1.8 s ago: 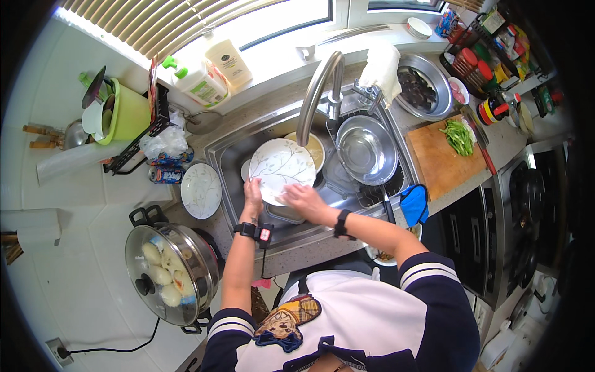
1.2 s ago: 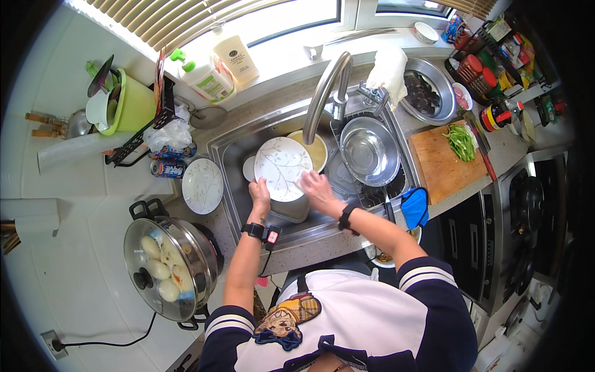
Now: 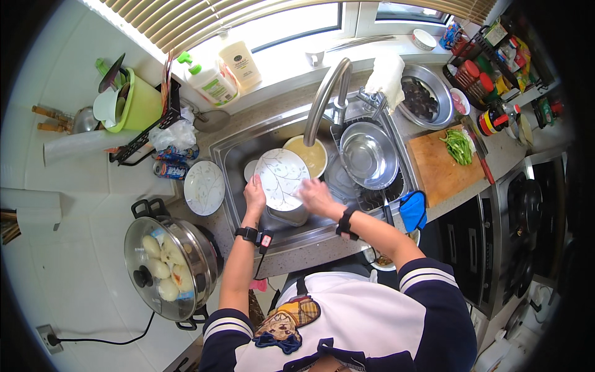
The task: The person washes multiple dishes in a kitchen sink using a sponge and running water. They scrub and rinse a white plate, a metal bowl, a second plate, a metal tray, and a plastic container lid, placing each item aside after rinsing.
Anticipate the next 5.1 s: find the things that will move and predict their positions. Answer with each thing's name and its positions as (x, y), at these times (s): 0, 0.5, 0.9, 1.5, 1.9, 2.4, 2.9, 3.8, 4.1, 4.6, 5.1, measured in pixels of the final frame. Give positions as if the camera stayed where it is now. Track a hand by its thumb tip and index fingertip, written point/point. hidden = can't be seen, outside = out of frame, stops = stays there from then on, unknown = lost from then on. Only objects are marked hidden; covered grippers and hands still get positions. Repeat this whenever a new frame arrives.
white plate with branch pattern: (282, 179) (289, 185) (289, 190) (288, 199) (285, 171) (289, 184) (286, 170) (289, 179) (280, 174) (293, 189) (293, 187)
small white sponge: (301, 189) (294, 180) (301, 160) (278, 176) (309, 174) (308, 159) (311, 176) (320, 187) (302, 188) (295, 155) (307, 157)
left hand: (258, 174)/(261, 176) (266, 176)/(266, 174) (269, 183)/(269, 177) (278, 183)/(278, 181) (261, 168)/(263, 171) (272, 172)/(272, 171) (259, 166)/(263, 169) (286, 196)/(285, 198) (287, 190)/(284, 187) (296, 196)/(290, 185) (294, 193)/(288, 185)
right hand: (300, 196)/(294, 190) (295, 193)/(292, 185) (303, 177)/(301, 163) (285, 186)/(280, 171) (298, 167)/(300, 167) (301, 166)/(305, 161) (299, 169)/(301, 168) (310, 181)/(313, 185) (300, 175)/(298, 179) (294, 167)/(290, 154) (303, 159)/(297, 156)

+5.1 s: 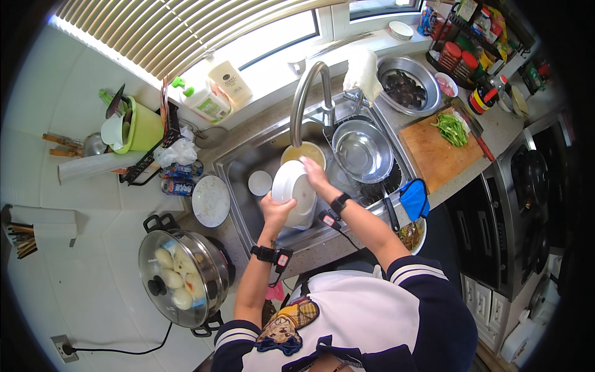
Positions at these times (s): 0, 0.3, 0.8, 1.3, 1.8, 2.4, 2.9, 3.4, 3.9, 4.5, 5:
white plate with branch pattern: (294, 191) (295, 181) (295, 194) (293, 194) (277, 175) (286, 191) (284, 188) (274, 181) (288, 194) (289, 191) (272, 183)
small white sponge: (304, 161) (292, 167) (271, 178) (277, 167) (299, 178) (283, 195) (281, 180) (294, 188) (277, 194) (274, 169) (279, 170)
left hand: (294, 196)/(288, 189) (299, 202)/(291, 194) (297, 193)/(288, 183) (291, 194)/(283, 185) (279, 184)/(271, 177) (275, 190)/(273, 183) (279, 196)/(274, 183) (273, 192)/(267, 182) (271, 196)/(273, 186) (283, 198)/(275, 185) (264, 197)/(261, 185)
right hand: (300, 163)/(295, 162) (320, 165)/(301, 169) (278, 184)/(272, 173) (278, 181)/(272, 169) (296, 186)/(295, 171) (296, 208)/(281, 201) (293, 194)/(283, 189) (296, 194)/(291, 185) (287, 208)/(275, 204) (283, 183)/(275, 172) (283, 186)/(275, 173)

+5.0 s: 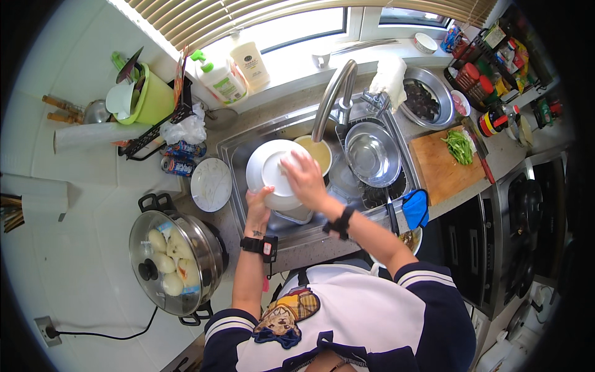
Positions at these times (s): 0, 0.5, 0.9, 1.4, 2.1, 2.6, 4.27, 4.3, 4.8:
white plate with branch pattern: (278, 174) (273, 171) (271, 176) (222, 177) (216, 185) (216, 186) (209, 184) stops
small white sponge: (289, 162) (296, 193) (309, 162) (318, 174) (323, 176) (324, 177) (326, 197) (325, 196) (311, 215)
square metal tray: (295, 214) (295, 214) (295, 214) (295, 214) (295, 214) (295, 214) (298, 202) stops
left hand: (269, 188)/(266, 175) (256, 188)/(262, 178) (257, 190)/(256, 179) (242, 184)/(237, 180) (234, 189)/(233, 190) (235, 188)/(234, 188) (277, 209)/(276, 210) (277, 210)/(276, 211) (278, 213)/(280, 214)
right hand: (291, 178)/(285, 164) (301, 203)/(292, 191) (313, 165)/(309, 152) (322, 178)/(317, 168) (327, 180)/(323, 171) (328, 182)/(324, 172) (328, 199)/(328, 201) (325, 199)/(326, 200) (318, 223)/(317, 222)

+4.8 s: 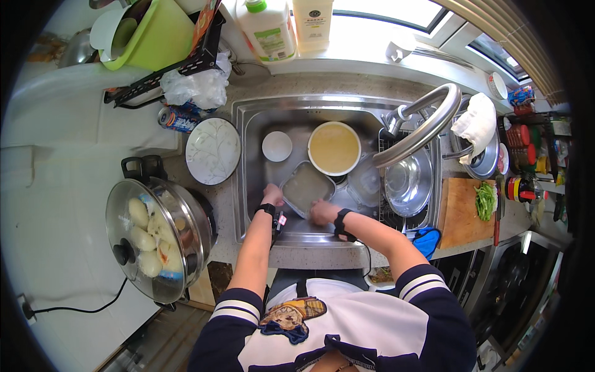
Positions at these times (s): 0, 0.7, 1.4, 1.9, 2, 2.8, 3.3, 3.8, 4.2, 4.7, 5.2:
small white sponge: (314, 206) (319, 198) (292, 175) (296, 170) (298, 169) (305, 166) (296, 172) (296, 181) (298, 185) (313, 185) (320, 171)
square metal tray: (308, 190) (306, 194) (308, 159) (303, 151) (307, 152) (312, 150) (304, 148) (298, 147) (300, 149) (305, 155) (295, 156)
left hand: (279, 192)/(281, 194) (290, 198)/(293, 199) (279, 177)/(272, 161) (273, 165)/(268, 153) (274, 164)/(268, 152) (278, 160)/(272, 145) (273, 160)/(269, 148) (273, 170)/(269, 165) (272, 171)/(272, 170) (283, 170)/(285, 172) (289, 182)/(292, 178)
right hand: (319, 218)/(318, 216) (322, 202)/(318, 196) (292, 187)/(287, 172) (295, 182)/(290, 167) (297, 181)/(292, 166) (309, 184)/(302, 169) (292, 187)/(289, 171) (306, 196)/(297, 185) (311, 197)/(297, 189) (314, 195)/(308, 188) (319, 196)/(311, 180)

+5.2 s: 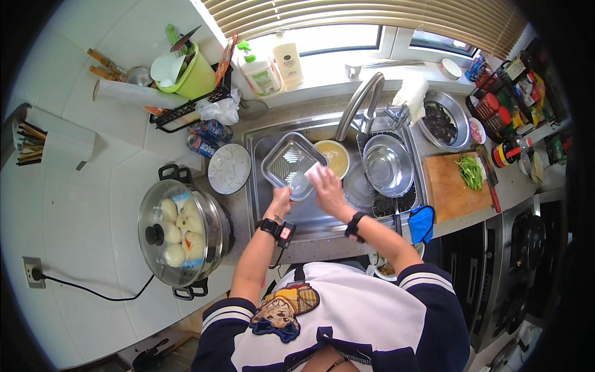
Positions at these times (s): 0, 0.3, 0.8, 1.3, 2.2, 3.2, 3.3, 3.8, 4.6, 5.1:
small white sponge: (313, 172) (323, 165) (315, 174) (305, 192) (296, 187) (305, 190) (298, 193) (298, 189) (307, 184) (330, 172)
square metal tray: (294, 166) (292, 167) (295, 164) (310, 165) (306, 169) (311, 174) (311, 173) (313, 167) (303, 164) (295, 164)
left hand: (292, 190)/(295, 187) (291, 192)/(294, 188) (296, 191)/(300, 186) (294, 187)/(294, 177) (288, 180)/(289, 180) (287, 185)/(286, 180) (288, 186)/(287, 179) (287, 179)/(286, 172) (291, 190)/(293, 186) (292, 192)/(293, 185)
right hand: (317, 194)/(307, 179) (324, 186)/(316, 171) (321, 190)/(312, 176) (316, 200)/(308, 185) (296, 203)/(295, 195) (306, 198)/(304, 194) (302, 200)/(300, 196) (303, 201)/(297, 187) (319, 201)/(307, 187) (327, 187)/(325, 171)

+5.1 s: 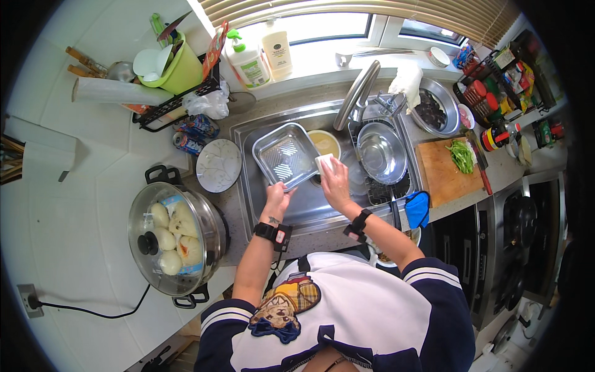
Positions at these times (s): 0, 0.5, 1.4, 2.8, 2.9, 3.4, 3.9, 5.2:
small white sponge: (324, 163) (332, 154) (315, 169) (319, 158) (315, 177) (318, 159) (323, 138) (316, 142)
square metal tray: (286, 156) (299, 159) (292, 161) (287, 156) (284, 155) (283, 153) (294, 165) (299, 173)
right hand: (322, 178)/(320, 162) (326, 162)/(333, 151) (319, 176)/(313, 165) (318, 180)/(315, 167) (317, 180)/(312, 169) (320, 172)/(317, 160) (321, 153)/(318, 140) (318, 159)/(310, 145)

